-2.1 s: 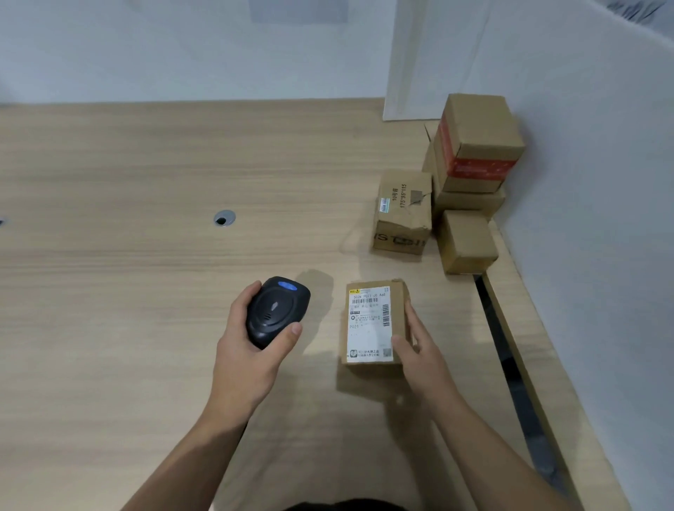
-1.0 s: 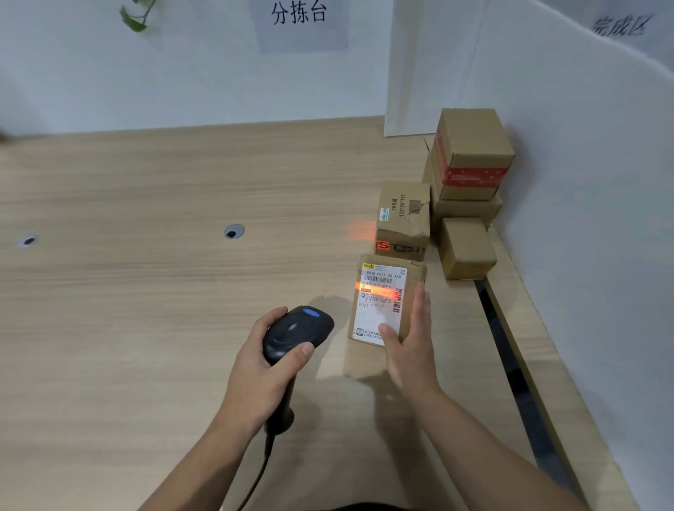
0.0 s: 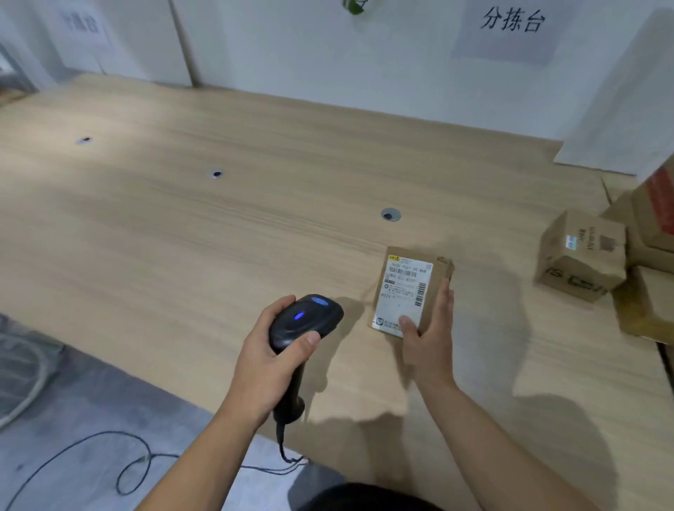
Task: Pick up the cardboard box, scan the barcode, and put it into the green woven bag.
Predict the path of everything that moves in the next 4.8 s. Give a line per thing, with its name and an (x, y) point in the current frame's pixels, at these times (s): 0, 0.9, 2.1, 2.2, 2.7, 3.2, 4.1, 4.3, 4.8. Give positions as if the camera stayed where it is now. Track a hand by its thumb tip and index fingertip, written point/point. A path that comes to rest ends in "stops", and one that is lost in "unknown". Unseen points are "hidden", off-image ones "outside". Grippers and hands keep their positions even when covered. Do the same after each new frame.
black barcode scanner: (303, 325) outside outside outside outside outside outside outside outside
small cardboard box with yellow-cornered white label: (411, 293) outside outside outside outside outside outside outside hidden
left hand: (319, 338)/(299, 300) outside outside outside outside outside outside outside outside
right hand: (406, 318)/(446, 282) (16, 340)/(34, 282) outside outside outside outside outside outside outside

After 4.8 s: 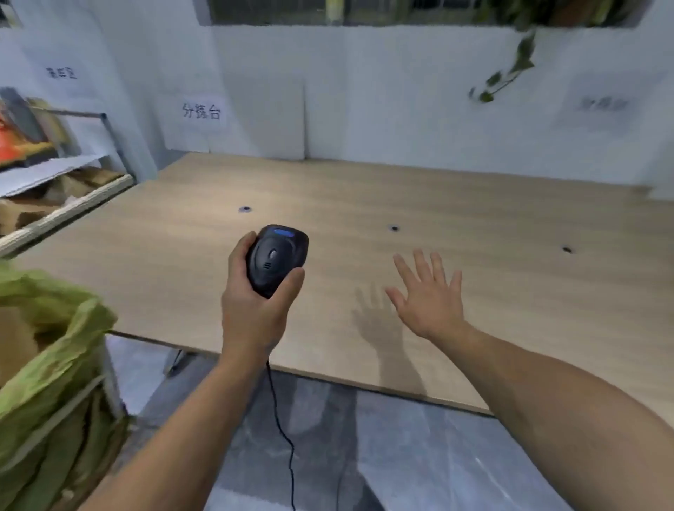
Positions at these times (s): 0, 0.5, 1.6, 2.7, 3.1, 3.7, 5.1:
black barcode scanner: (276, 257) (660, 227) outside outside outside outside outside
left hand: (300, 268)/(256, 231) outside/(645, 205) outside outside outside outside outside
right hand: (391, 282)/(399, 252) outside outside outside outside outside outside

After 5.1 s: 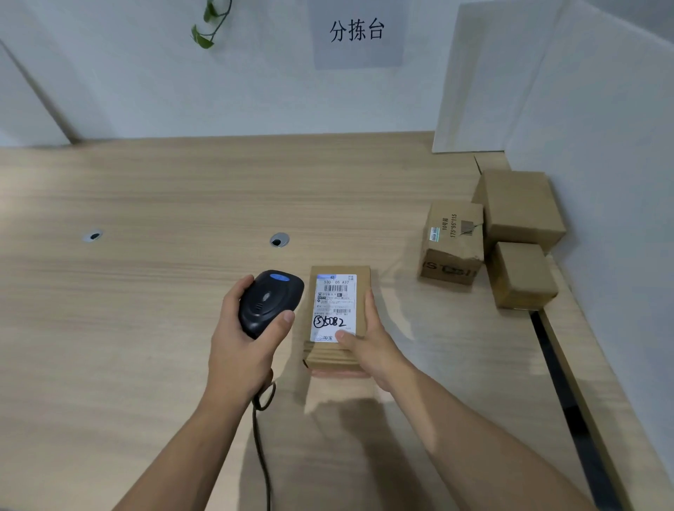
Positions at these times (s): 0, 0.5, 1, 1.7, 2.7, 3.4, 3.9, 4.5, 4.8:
black barcode scanner: (270, 301) (267, 297) (265, 308) (35, 370) outside outside hidden hidden hidden
cardboard box with red tape: (337, 317) (359, 268) (368, 261) (191, 322) outside outside outside outside outside
left hand: (289, 319)/(259, 278) (286, 309)/(262, 272) (280, 317)/(258, 281) (51, 386)/(28, 331) outside outside unknown
right hand: (336, 333)/(367, 282) (360, 297)/(393, 248) (365, 289)/(401, 241) (250, 321)/(280, 258) outside outside outside outside outside

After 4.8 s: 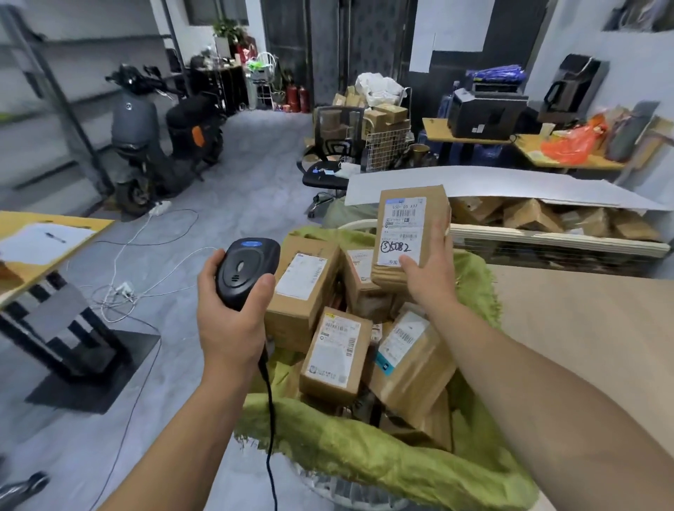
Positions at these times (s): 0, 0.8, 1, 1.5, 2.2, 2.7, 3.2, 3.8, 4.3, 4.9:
black barcode scanner: (246, 270) (290, 257) (293, 256) (286, 269) outside hidden hidden hidden hidden hidden
cardboard box with red tape: (411, 236) (436, 259) (437, 261) (435, 284) (358, 484) hidden hidden hidden hidden hidden
left hand: (267, 278)/(226, 249) (311, 264)/(271, 240) (314, 265)/(275, 237) (308, 287)/(272, 243) outside unknown
right hand: (404, 258)/(439, 213) (425, 269)/(434, 237) (416, 268)/(431, 239) (451, 291)/(474, 261) unknown

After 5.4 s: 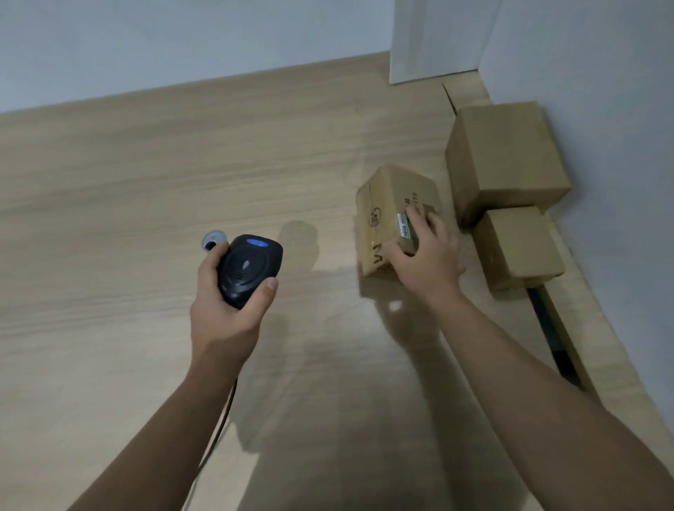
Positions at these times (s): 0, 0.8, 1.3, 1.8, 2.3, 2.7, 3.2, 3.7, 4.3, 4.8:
black barcode scanner: (249, 269) (130, 330) (12, 414) outside outside outside outside outside hidden hidden
cardboard box with black print and scribbled label: (394, 219) (327, 270) (292, 347) (285, 361) (250, 313) (194, 240) (133, 255) outside outside hidden
left hand: (270, 276)/(228, 240) (153, 340)/(102, 299) (35, 438)/outside outside outside outside outside outside unknown
right hand: (388, 241)/(410, 205) (285, 318)/(320, 262) (271, 416)/(293, 357) (229, 445)/(278, 373) (208, 407)/(239, 335) (173, 340)/(172, 262) (116, 359)/(115, 275) outside outside unknown

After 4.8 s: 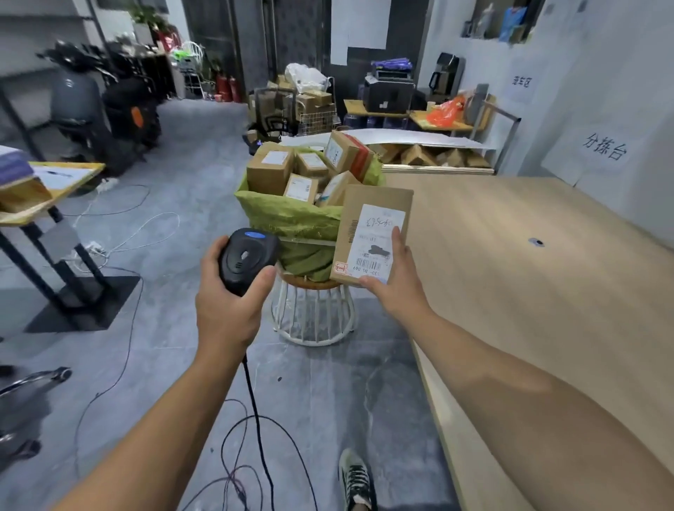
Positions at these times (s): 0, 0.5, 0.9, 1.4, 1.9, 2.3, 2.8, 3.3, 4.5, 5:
black barcode scanner: (247, 259) (271, 162) (277, 131) (262, 104) (266, 103) (274, 107) (275, 110) (340, 131) outside hidden
cardboard box with black print and scribbled label: (372, 235) (342, 163) (339, 145) (313, 134) (312, 141) (316, 142) (313, 139) (313, 139) hidden hidden
left hand: (267, 271)/(229, 240) (289, 169)/(256, 148) (291, 135)/(264, 118) (272, 107)/(253, 94) (275, 104)/(258, 96) (283, 108)/(266, 100) (285, 115)/(270, 101) (345, 137)/(342, 122) outside unknown
right hand: (364, 278)/(397, 228) (335, 191)/(358, 155) (332, 171)/(353, 133) (312, 150)/(329, 124) (313, 142)/(322, 129) (322, 140)/(329, 135) (325, 137)/(332, 129) (404, 193)/(422, 183) unknown

